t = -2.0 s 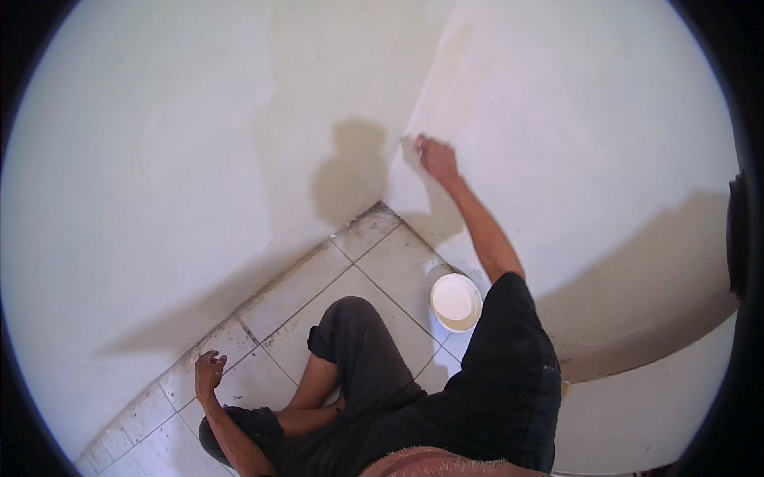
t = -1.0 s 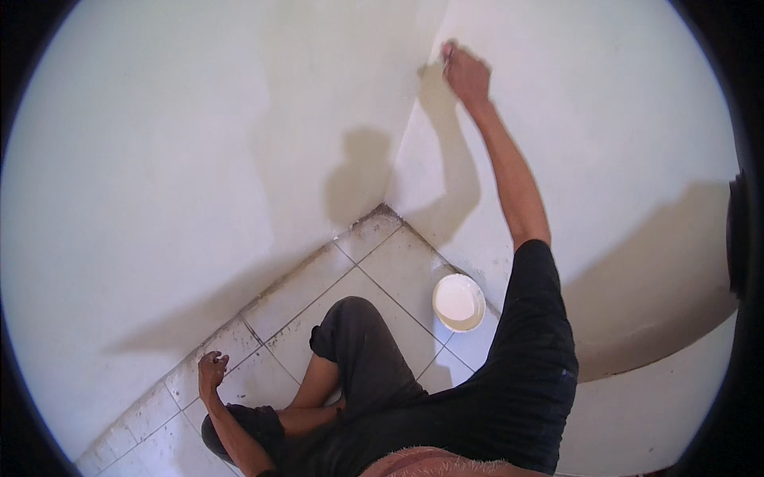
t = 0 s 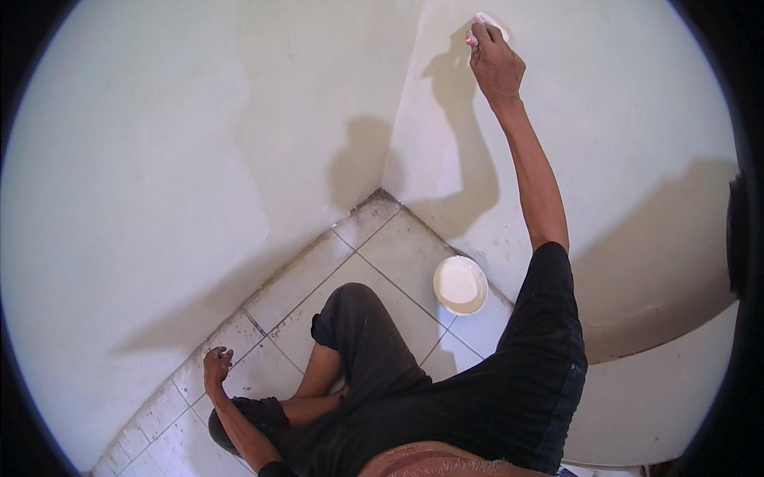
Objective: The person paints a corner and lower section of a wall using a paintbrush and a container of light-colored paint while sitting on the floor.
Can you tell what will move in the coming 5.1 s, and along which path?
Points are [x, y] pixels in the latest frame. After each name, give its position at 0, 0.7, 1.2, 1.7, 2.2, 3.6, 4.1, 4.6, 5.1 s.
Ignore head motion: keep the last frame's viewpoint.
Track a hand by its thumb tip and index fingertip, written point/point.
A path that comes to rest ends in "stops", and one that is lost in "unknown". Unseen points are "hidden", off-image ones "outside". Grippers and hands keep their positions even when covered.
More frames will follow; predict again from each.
pink-handled paintbrush: [483, 30] [455, 84] [410, 141] outside [388, 96] [477, 268] [473, 283] [498, 279] [460, 287]
right hand: [475, 42]/[473, 38] [454, 83]/[457, 85] [403, 152]/[397, 144] outside [392, 95]/[392, 94] [480, 264]/[485, 261] [474, 276]/[478, 276] [503, 271]/[506, 275] [465, 276]/[468, 279]

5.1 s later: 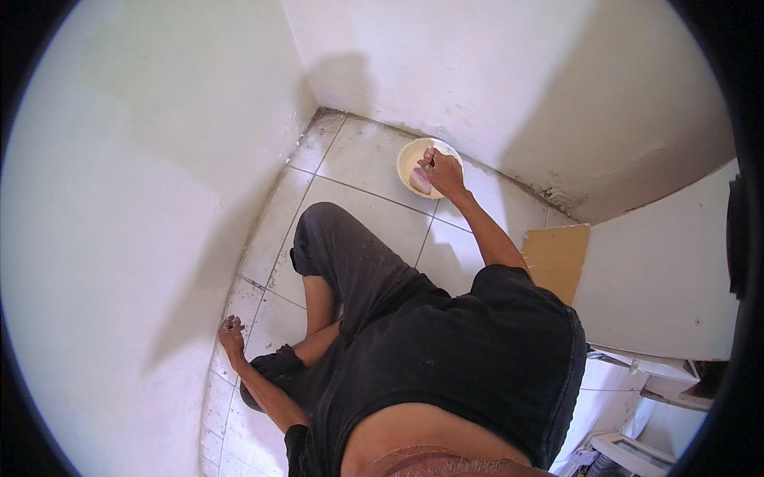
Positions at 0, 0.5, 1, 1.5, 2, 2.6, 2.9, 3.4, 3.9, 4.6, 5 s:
pink-handled paintbrush: [424, 171] [461, 160] [428, 164] [461, 165] [427, 169] [443, 154] [429, 176] [448, 152] [414, 136] [367, 53] [363, 112]
right hand: [423, 158]/[430, 160] [460, 148]/[468, 147] [430, 149]/[437, 150] [463, 152]/[469, 150] [431, 156]/[436, 156] [446, 148]/[448, 148] [430, 162]/[438, 160] [449, 149]/[453, 148] [422, 130]/[424, 128] [371, 56]/[364, 46] [365, 123]/[357, 113]

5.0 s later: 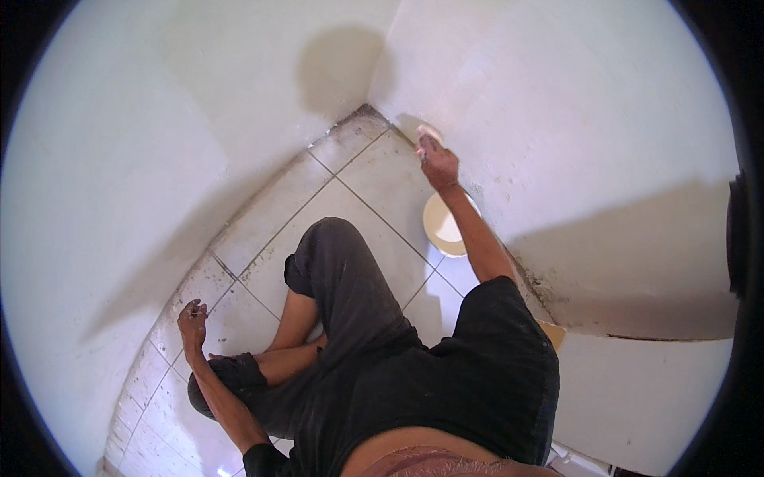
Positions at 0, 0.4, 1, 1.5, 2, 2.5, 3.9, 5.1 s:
pink-handled paintbrush: [427, 138] [439, 121] [416, 143] [469, 64] [440, 113] outside [426, 128] [447, 131]
right hand: [423, 150]/[422, 137] [440, 121]/[440, 112] [416, 138]/[416, 137] [468, 58]/[470, 56] [427, 121]/[429, 116] outside [421, 134]/[421, 127] [441, 137]/[441, 126]

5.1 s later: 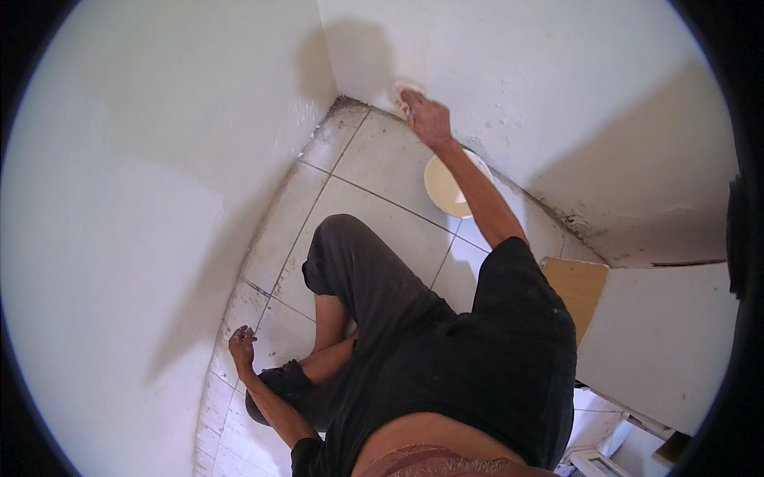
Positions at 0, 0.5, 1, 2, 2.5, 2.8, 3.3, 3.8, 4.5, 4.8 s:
pink-handled paintbrush: [408, 97] [389, 113] [406, 97] [414, 56] [425, 51] [420, 29] [439, 27] [450, 152] [294, 235] [300, 236]
left hand: [249, 329]/[247, 327] [251, 331]/[249, 329] [250, 329]/[248, 327] [246, 323]/[244, 320] [246, 322]/[243, 318] [245, 320]/[242, 317] [245, 317]/[242, 314] [247, 314]/[243, 310] outside unknown
right hand: [405, 105]/[401, 94] [386, 114]/[390, 111] [402, 100]/[406, 97] [417, 50]/[421, 51] [426, 71]/[414, 54] [417, 23]/[428, 36] [439, 40]/[428, 28] [457, 156]/[461, 146] [327, 222]/[321, 205] [321, 214]/[319, 207]

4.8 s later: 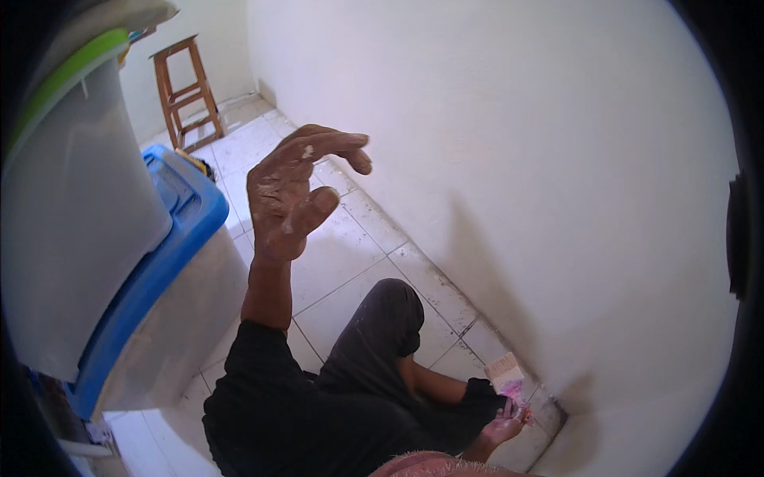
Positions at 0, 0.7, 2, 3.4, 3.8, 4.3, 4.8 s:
pink-handled paintbrush: [512, 386] [488, 346] [477, 351] outside outside outside outside
left hand: [343, 200]/[348, 139] [348, 266]/[348, 257] [432, 254]/[435, 244] [437, 303]/[435, 302] [434, 297]/[431, 296] [437, 301]/[435, 298] [439, 303]/[438, 299]
right hand: [527, 406]/[526, 404] [506, 364]/[501, 358] [494, 361]/[491, 359] outside outside outside outside

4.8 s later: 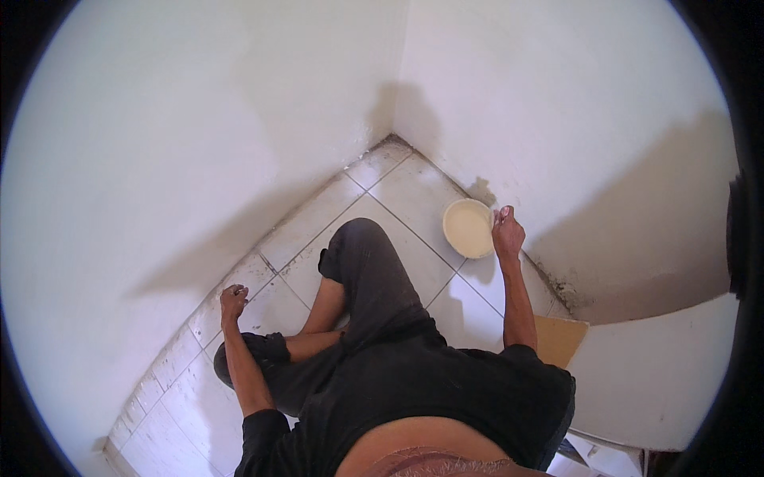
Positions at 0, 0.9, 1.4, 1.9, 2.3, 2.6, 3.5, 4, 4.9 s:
pink-handled paintbrush: [498, 218] [504, 235] [474, 226] [500, 232] [494, 227] [476, 233] [513, 233] [491, 255] [470, 185]
small white paint bucket: [470, 228] [470, 228] [470, 228] [470, 228] [470, 228] [470, 228] [474, 237] [469, 257] [467, 255]
left hand: [246, 289]/[244, 287] [247, 284]/[245, 282] [246, 287]/[245, 285] [248, 283]/[246, 281] [298, 229]/[297, 220] [425, 222]/[424, 217] [449, 245]/[445, 234] [441, 256]/[442, 249] [211, 299]/[207, 295]
right hand: [500, 210]/[503, 212] [512, 223]/[517, 225] [480, 216]/[486, 216] [512, 220]/[517, 223] [504, 225]/[507, 224] [487, 228]/[490, 228] [522, 233]/[524, 233] [506, 245]/[506, 247] [470, 182]/[472, 179]

